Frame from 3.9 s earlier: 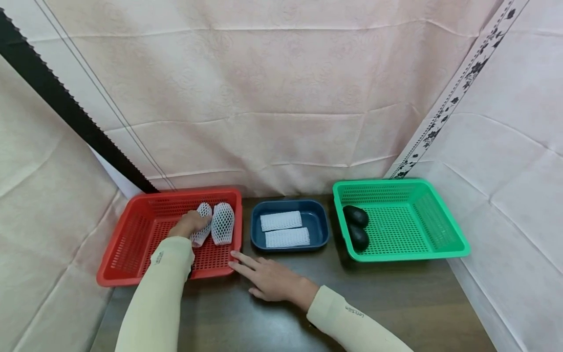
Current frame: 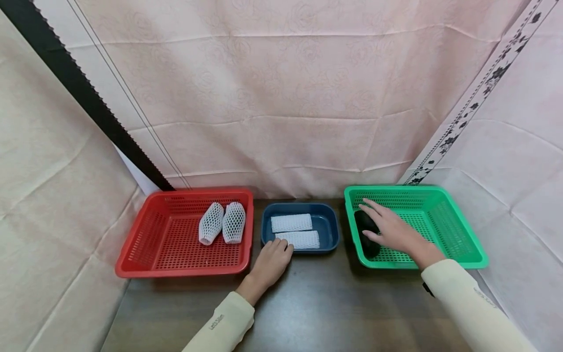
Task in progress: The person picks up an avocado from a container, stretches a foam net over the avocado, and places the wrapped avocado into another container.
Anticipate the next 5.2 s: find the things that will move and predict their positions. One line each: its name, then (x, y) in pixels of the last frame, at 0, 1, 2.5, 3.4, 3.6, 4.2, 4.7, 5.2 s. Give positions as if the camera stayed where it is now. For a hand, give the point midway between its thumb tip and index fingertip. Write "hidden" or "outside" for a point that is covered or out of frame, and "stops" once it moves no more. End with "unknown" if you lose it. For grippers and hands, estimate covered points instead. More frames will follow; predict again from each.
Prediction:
dark avocado: (364, 220) (364, 220) (367, 219) (368, 209) (367, 210) (357, 226) (342, 242) (326, 259)
right hand: (360, 219) (363, 210) (365, 218) (364, 209) (362, 210) (350, 225) (334, 242) (319, 259)

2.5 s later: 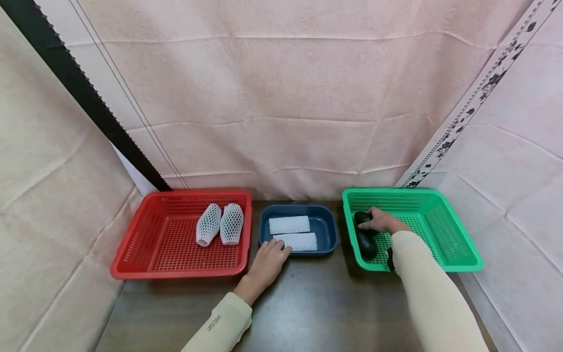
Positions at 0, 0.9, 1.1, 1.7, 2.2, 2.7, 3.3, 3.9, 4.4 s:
dark avocado: (365, 221) (367, 211) (366, 212) (356, 227) (342, 244) (325, 261) (322, 278) stops
right hand: (362, 220) (362, 212) (360, 212) (348, 227) (333, 244) (317, 261) (318, 278) stops

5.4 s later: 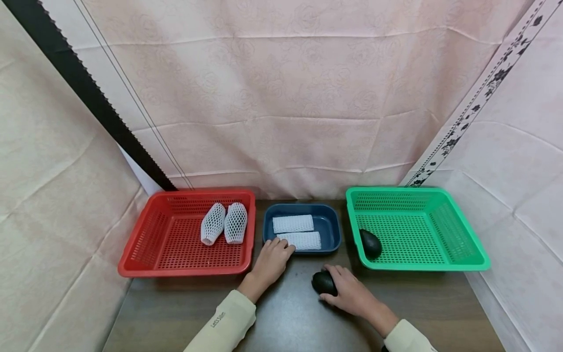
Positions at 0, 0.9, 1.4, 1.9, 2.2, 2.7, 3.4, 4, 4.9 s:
left hand: (290, 251) (289, 251) (290, 251) (290, 251) (290, 251) (291, 250) (295, 234) stops
right hand: (318, 280) (316, 284) (317, 282) (317, 282) (318, 277) (319, 266) (313, 246) (313, 240) (314, 235)

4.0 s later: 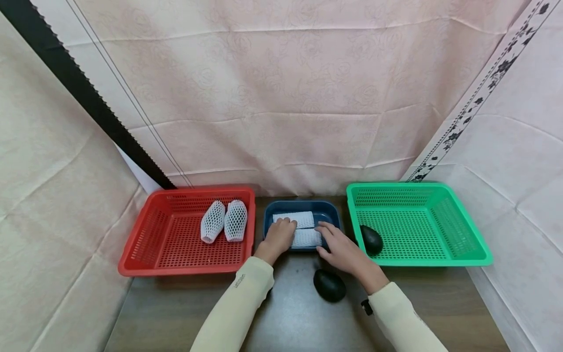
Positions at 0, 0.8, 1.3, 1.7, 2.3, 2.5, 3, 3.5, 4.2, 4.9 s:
white foam net sleeve: (302, 238) (302, 237) (305, 230) (306, 228) (310, 230) (311, 229) (311, 229) (313, 233) (313, 236) (307, 237)
left hand: (293, 231) (292, 233) (294, 227) (295, 226) (299, 227) (300, 225) (299, 224) (309, 225) (310, 222) (300, 213)
right hand: (313, 238) (315, 232) (321, 222) (324, 220) (328, 219) (329, 220) (323, 225) (321, 230) (321, 235) (321, 242)

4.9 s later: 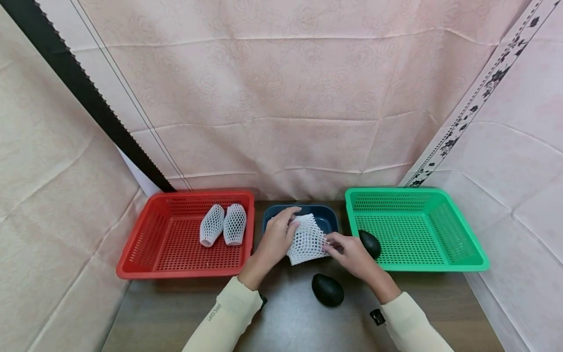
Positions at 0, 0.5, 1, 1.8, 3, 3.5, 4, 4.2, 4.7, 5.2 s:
left hand: (299, 216) (310, 232) (312, 233) (304, 229) (308, 237) (301, 235) stops
right hand: (320, 246) (321, 243) (320, 241) (322, 245) (322, 236) (330, 245) (321, 266) (320, 271) (322, 284) (323, 289)

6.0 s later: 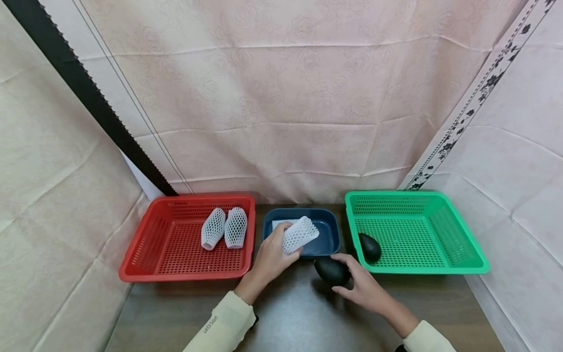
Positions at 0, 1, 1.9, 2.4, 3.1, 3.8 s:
dark avocado: (332, 271) (339, 231) (327, 235) (320, 240) stops
white foam net sleeve: (299, 235) (302, 237) (310, 239) stops
left hand: (295, 236) (297, 238) (306, 239) (309, 241) (310, 238) (301, 234)
right hand: (330, 271) (341, 230) (330, 236) (323, 240) (326, 237) (330, 234)

